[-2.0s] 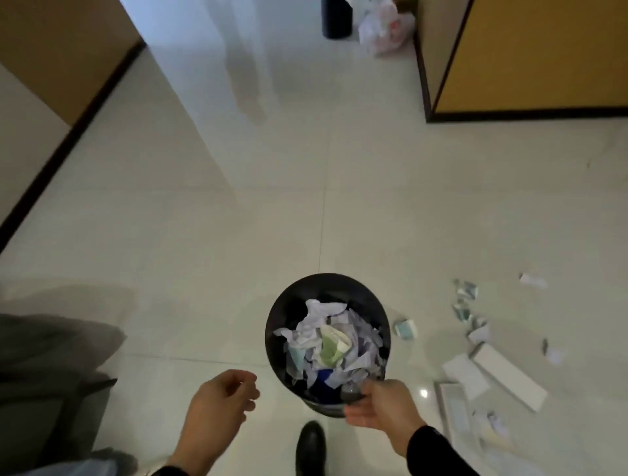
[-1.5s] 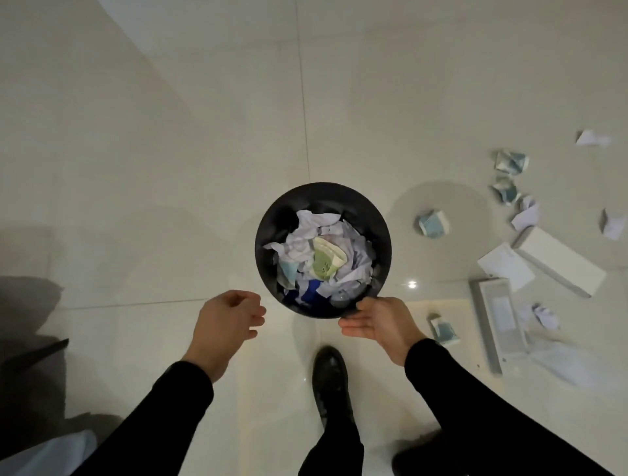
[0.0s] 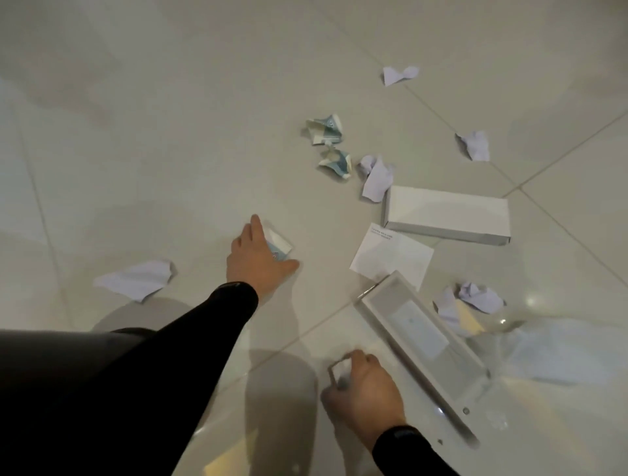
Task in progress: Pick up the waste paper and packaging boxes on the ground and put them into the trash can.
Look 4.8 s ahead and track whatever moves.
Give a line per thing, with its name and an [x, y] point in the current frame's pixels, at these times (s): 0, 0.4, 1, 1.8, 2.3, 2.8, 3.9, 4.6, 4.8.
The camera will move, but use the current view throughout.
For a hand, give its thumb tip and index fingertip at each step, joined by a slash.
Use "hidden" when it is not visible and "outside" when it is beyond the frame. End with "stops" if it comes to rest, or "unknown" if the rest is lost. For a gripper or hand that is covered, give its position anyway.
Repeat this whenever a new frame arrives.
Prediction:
blue and white paper cup: [276, 244] [271, 189] outside outside outside hidden hidden hidden hidden
blue and white paper cup: [341, 373] [328, 250] [35, 365] [35, 365] hidden hidden hidden hidden hidden
flat white paper scrap: [137, 280] [137, 280] [137, 280] [133, 276] outside stops
printed long packaging box: [424, 343] [424, 343] [424, 343] [424, 343] [424, 343] [424, 343] [391, 247] [343, 201] [313, 124]
plain white long box: [447, 214] [447, 214] [447, 214] [447, 214] [447, 214] [447, 214] [422, 197] [445, 223] [408, 182]
translucent white wrapper: [554, 351] [554, 351] [554, 351] [554, 351] [554, 351] [554, 351] [480, 219] [422, 165] [443, 110]
left hand: [296, 262]/[253, 218] [246, 200]/[244, 201] outside outside outside [421, 282]/[427, 259] [373, 282]/[373, 219] [327, 254]/[305, 187] [310, 203]/[298, 108]
right hand: [331, 385]/[345, 360] [309, 230]/[301, 240] outside [125, 274]/[131, 280] outside [531, 240]/[514, 209] [465, 226]/[466, 209] [407, 208]/[418, 142] [393, 136]/[395, 72]

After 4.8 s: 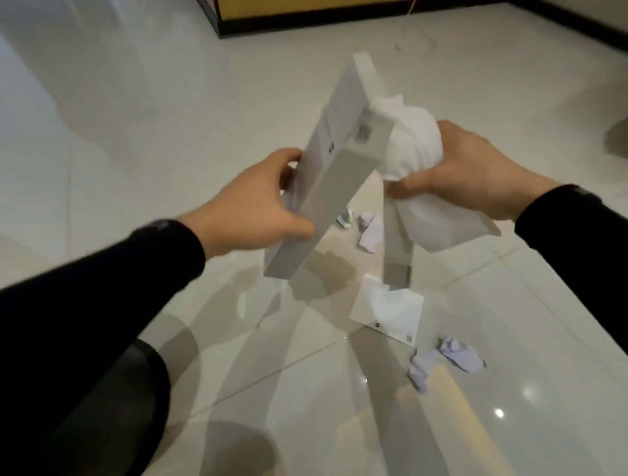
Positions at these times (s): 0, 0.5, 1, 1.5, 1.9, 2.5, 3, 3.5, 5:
printed long packaging box: [327, 172] hidden outside [41, 465] stops
plain white long box: [397, 231] outside [44, 400] [14, 383] stops
translucent white wrapper: [424, 177] outside outside outside stops
square white paper card: [388, 309] [388, 309] [388, 309] [388, 309] [388, 309] [388, 309] [397, 307] [403, 302] [398, 227]
small white paper scrap: [423, 369] [423, 369] [423, 369] [423, 369] [423, 369] [423, 369] [423, 369] [434, 356] hidden
folded white paper scrap: [464, 217] [464, 217] [464, 217] [464, 217] [464, 217] [464, 217] [464, 217] [464, 217] [434, 189]
left hand: [316, 229]/[316, 161] outside outside outside [286, 206]/[280, 220] [320, 294]/[313, 298] [376, 295]/[359, 281] [393, 315]/[388, 296] [381, 230]/[391, 216]

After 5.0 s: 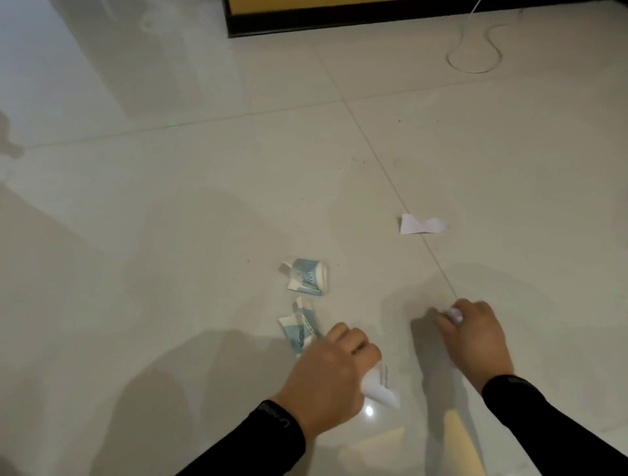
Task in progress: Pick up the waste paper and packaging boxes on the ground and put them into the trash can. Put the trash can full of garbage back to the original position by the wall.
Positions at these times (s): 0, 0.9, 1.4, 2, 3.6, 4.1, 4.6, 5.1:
square white paper card: [379, 387] [293, 316] [227, 263] hidden hidden hidden hidden hidden
bow-shaped paper scrap: [422, 225] [421, 222] [327, 232] hidden hidden hidden hidden hidden
crushed blue and white paper cup: [307, 276] [404, 241] [300, 249] hidden hidden hidden hidden hidden
crushed blue and white paper cup: [298, 328] [305, 333] [247, 293] hidden hidden hidden hidden hidden
left hand: [348, 390]/[368, 371] [300, 325]/[301, 324] [238, 289]/[240, 290] unknown
right hand: [439, 316]/[444, 326] [405, 231]/[409, 231] [310, 241]/[320, 256] unknown

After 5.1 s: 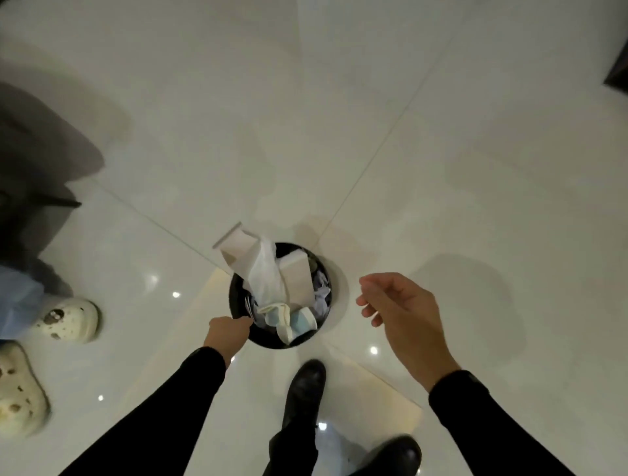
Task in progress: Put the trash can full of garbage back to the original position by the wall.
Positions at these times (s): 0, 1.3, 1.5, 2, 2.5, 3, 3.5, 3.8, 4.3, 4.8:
black round trash can: [281, 295] hidden hidden hidden outside outside outside outside outside outside

